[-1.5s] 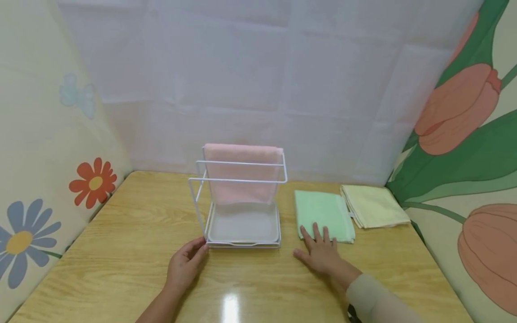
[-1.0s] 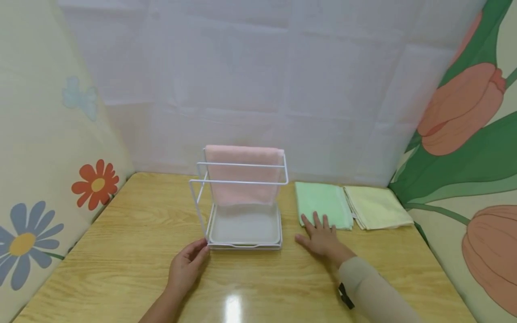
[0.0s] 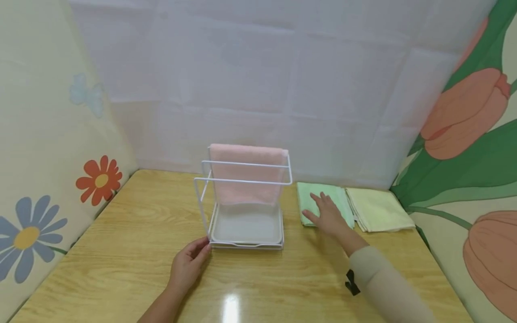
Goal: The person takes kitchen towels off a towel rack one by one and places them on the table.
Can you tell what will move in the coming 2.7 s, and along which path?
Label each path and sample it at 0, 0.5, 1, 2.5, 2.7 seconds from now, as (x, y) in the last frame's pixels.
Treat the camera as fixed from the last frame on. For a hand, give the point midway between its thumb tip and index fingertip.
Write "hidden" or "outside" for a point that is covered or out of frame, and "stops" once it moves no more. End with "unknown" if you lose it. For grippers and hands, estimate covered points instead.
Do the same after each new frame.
right hand: (290, 201) (290, 167) (281, 146) (227, 140) (226, 143)

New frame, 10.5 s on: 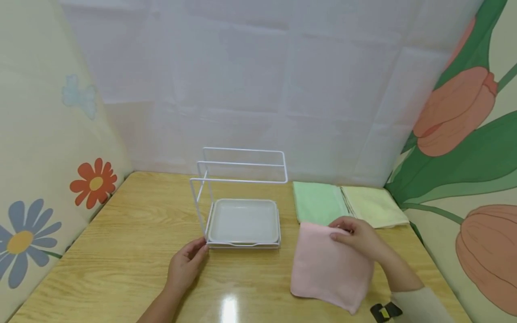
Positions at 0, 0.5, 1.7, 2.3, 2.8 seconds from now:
pink towel: (332, 266) (329, 260) (326, 261) (325, 257) (329, 258)
right hand: (312, 230) (310, 222) (306, 232) (290, 244) (291, 248)

